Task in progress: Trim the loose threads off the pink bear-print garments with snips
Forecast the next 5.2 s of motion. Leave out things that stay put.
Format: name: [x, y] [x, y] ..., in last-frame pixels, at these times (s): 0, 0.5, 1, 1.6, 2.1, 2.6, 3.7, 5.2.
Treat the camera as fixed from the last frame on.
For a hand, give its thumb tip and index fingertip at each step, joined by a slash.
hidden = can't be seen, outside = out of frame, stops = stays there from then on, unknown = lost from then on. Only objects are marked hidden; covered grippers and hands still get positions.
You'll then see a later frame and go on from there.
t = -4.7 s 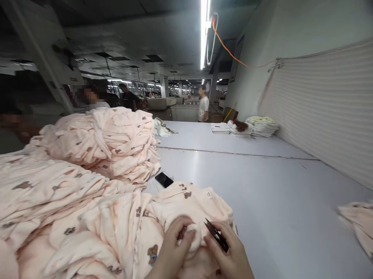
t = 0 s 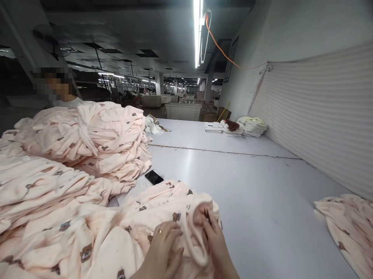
black thread snips: [207, 216] [226, 224] [219, 233] [219, 236] [207, 226] [189, 252] [210, 227] [239, 254]
pink bear-print garment: [172, 225] [177, 229] [174, 232] [169, 236] [171, 236] [172, 237] [175, 225] [181, 221]
left hand: [179, 248]/[185, 233] [189, 242]/[197, 240] [198, 236]/[199, 235] unknown
right hand: [205, 215]/[202, 209] [218, 220]/[220, 225] [212, 229]/[211, 229] [209, 230]/[207, 225] [202, 223]/[200, 216] [195, 256]/[189, 245] [204, 222]/[201, 226] [233, 251]/[229, 244]

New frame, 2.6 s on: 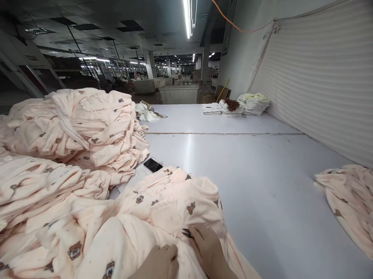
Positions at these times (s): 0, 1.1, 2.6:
black thread snips: [189, 233] [209, 209] [238, 234]
pink bear-print garment: [172, 221] [174, 211] [178, 208]
left hand: [172, 273]/[177, 265] [191, 207]/[193, 194] [220, 220]/[220, 228]
right hand: [195, 237]/[189, 227] [203, 206]/[201, 208] [232, 232]/[228, 225]

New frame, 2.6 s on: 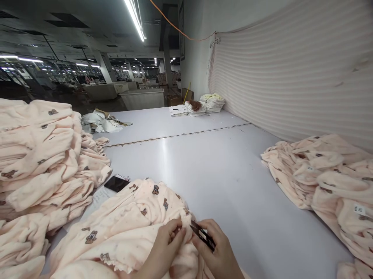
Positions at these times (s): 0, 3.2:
black thread snips: [203, 236] [189, 236]
pink bear-print garment: [137, 232] [132, 239]
left hand: [186, 227]/[188, 235] [174, 238]/[176, 230]
right hand: [196, 236]/[193, 230] [180, 240]/[181, 238]

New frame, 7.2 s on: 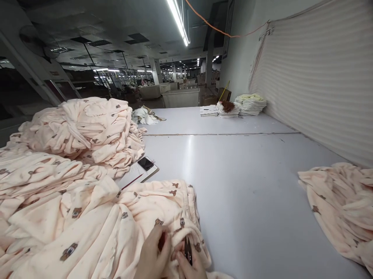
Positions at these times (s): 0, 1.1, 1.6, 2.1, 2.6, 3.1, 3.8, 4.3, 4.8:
black thread snips: hidden [180, 253] [182, 250] [187, 235] [171, 250] [168, 248] [185, 234] [177, 270] [169, 265]
pink bear-print garment: [166, 225] [163, 234] [163, 234] [162, 234] [162, 231] [161, 229] [163, 232] [162, 237] [162, 236]
left hand: [170, 235]/[170, 237] [164, 249]/[168, 237] [166, 247]/[169, 241] [166, 258]/[168, 247] [157, 247]/[160, 239] [158, 250]/[161, 245] [144, 241]/[154, 234] [157, 241]/[156, 231] [156, 241]/[157, 230]

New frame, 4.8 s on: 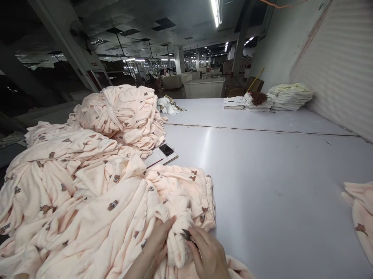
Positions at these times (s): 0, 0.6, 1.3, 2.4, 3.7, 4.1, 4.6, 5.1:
black thread snips: [189, 237] [210, 226] hidden [201, 200] [200, 206] [196, 201] [205, 206] [197, 226]
pink bear-print garment: [182, 213] [181, 210] [185, 193] [179, 191] [181, 194] [181, 195] [182, 200] [182, 203]
left hand: [178, 215]/[178, 207] [170, 223]/[165, 211] [199, 207]/[200, 197] [187, 200]/[188, 192] [187, 200]/[188, 205] [185, 208]/[187, 204] [166, 203]/[169, 199] [177, 202]/[176, 197]
right hand: [194, 241]/[189, 229] [205, 222]/[204, 216] unknown

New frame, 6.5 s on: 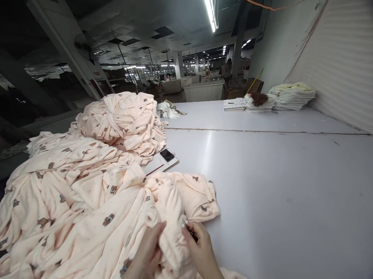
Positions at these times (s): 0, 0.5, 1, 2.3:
black thread snips: [191, 232] [220, 198] [207, 207] [204, 218]
pink bear-print garment: [178, 217] [179, 215] [178, 204] [178, 213]
left hand: [165, 224]/[166, 217] [152, 232]/[161, 211] [198, 216]/[195, 199] [182, 217]/[189, 212]
right hand: [186, 230]/[186, 234] [215, 195]/[215, 195] [203, 207]/[203, 200] [198, 215]/[194, 212]

